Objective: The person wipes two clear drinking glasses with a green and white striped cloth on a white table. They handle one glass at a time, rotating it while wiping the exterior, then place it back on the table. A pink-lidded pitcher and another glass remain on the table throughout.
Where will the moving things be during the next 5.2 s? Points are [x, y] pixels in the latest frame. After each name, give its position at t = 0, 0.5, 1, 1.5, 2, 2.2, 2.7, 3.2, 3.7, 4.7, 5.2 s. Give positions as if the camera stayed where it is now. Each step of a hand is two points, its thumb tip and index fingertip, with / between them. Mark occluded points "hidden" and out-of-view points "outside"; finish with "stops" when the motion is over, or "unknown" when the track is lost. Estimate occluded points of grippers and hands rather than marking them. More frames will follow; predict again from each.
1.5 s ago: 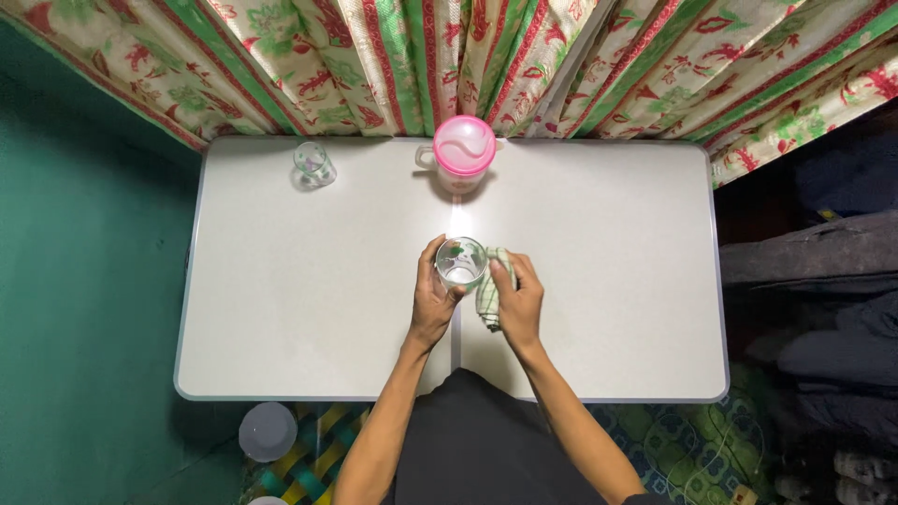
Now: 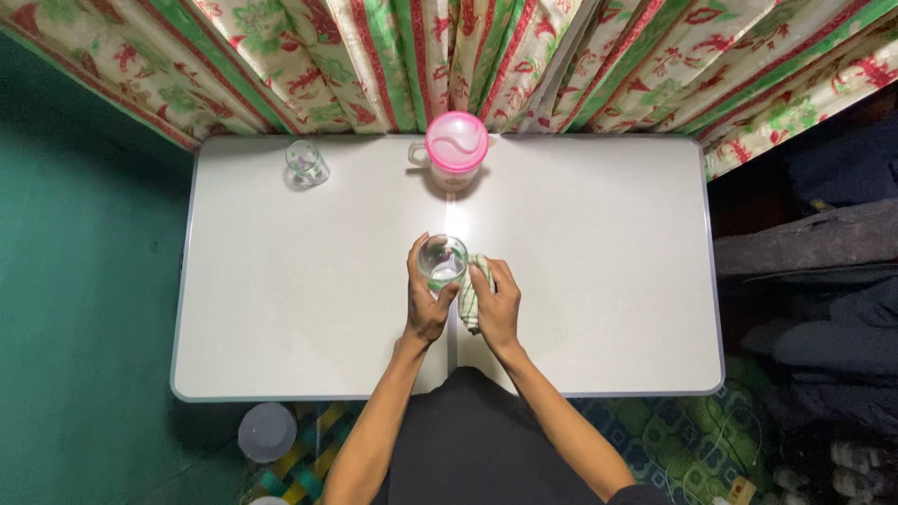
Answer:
left hand: [462, 283]/[426, 234] [479, 289]/[432, 243] [477, 293]/[438, 245] [478, 297]/[435, 243] [465, 300]/[433, 245] [484, 290]/[432, 246] [465, 294]/[433, 247] [469, 289]/[429, 241] [470, 293]/[433, 238] [465, 294]/[434, 237] [472, 292]/[438, 247]

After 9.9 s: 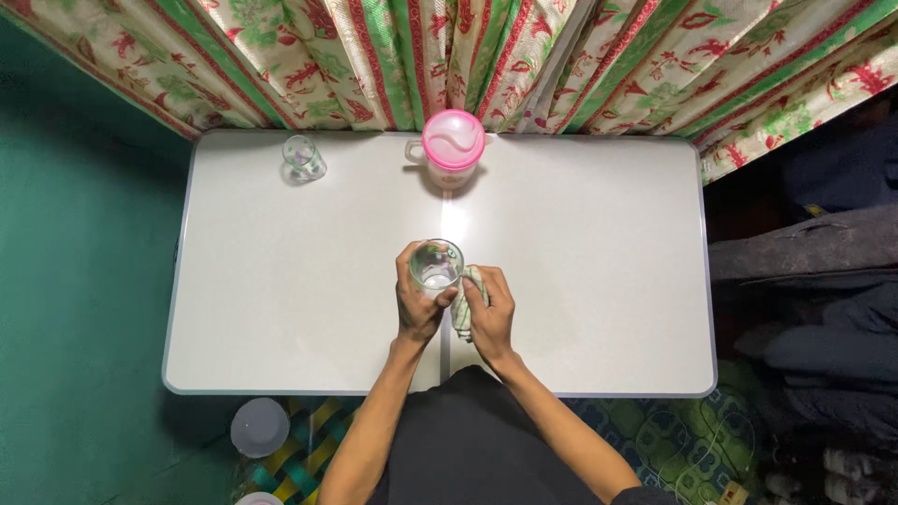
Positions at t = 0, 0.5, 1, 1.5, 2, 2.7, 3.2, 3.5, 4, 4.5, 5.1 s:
green and white striped cloth: [464, 303] [468, 302] [465, 306] [472, 291] [474, 277] [467, 304] [470, 286] [468, 293] [461, 307] stops
right hand: [466, 279]/[462, 272] [473, 279]/[470, 274] [468, 281]/[466, 276] [473, 276]/[473, 271] [474, 266]/[477, 259] [471, 285]/[470, 280] [471, 268]/[470, 262] [469, 273]/[468, 266] [463, 284]/[460, 277] stops

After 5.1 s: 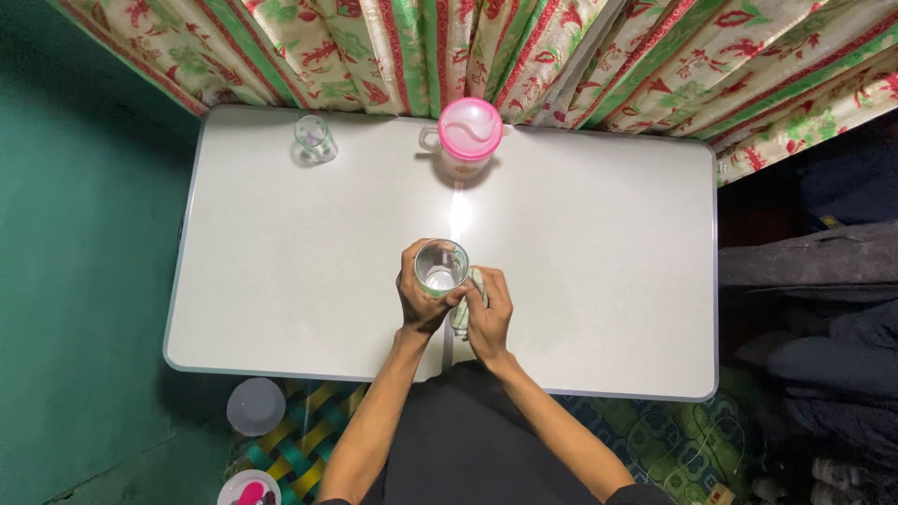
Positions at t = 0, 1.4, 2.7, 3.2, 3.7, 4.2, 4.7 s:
green and white striped cloth: [466, 306] [480, 273] [477, 271] [479, 266] [476, 289] [477, 297] [476, 282]
right hand: [468, 281]/[465, 276] [485, 256]/[483, 247] [485, 250]/[477, 241] [484, 252]/[481, 235] [483, 251]/[475, 235] [487, 253]/[482, 247] [483, 250]/[481, 246]

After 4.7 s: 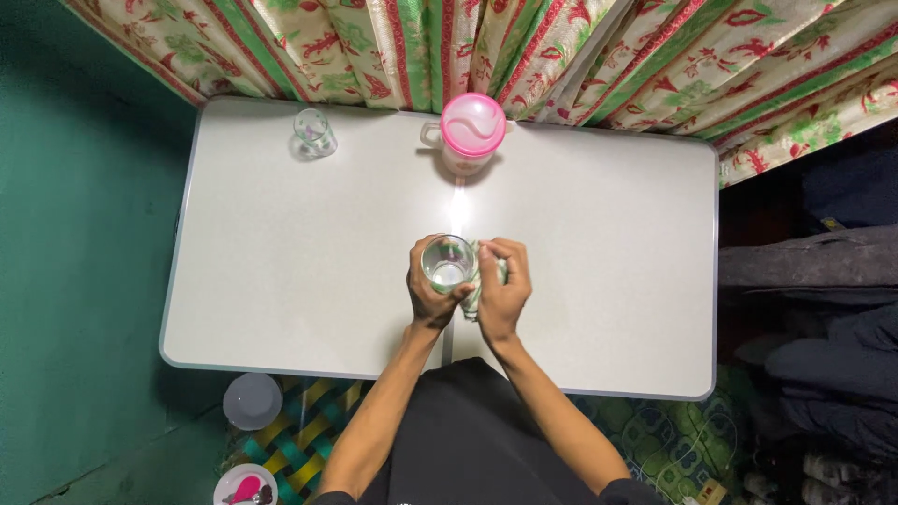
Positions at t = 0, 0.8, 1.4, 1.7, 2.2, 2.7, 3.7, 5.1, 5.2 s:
green and white striped cloth: [476, 281] [472, 294] [470, 285] [474, 294] [481, 274] [480, 277] [471, 302] [476, 270] [473, 269]
right hand: [483, 249]/[481, 245] [477, 256]/[474, 253] [481, 253]/[477, 252] [488, 257]/[485, 253] [496, 246]/[491, 245] [494, 246]/[490, 246] [479, 267]/[476, 264] [490, 240]/[485, 237] [488, 239]/[482, 237]

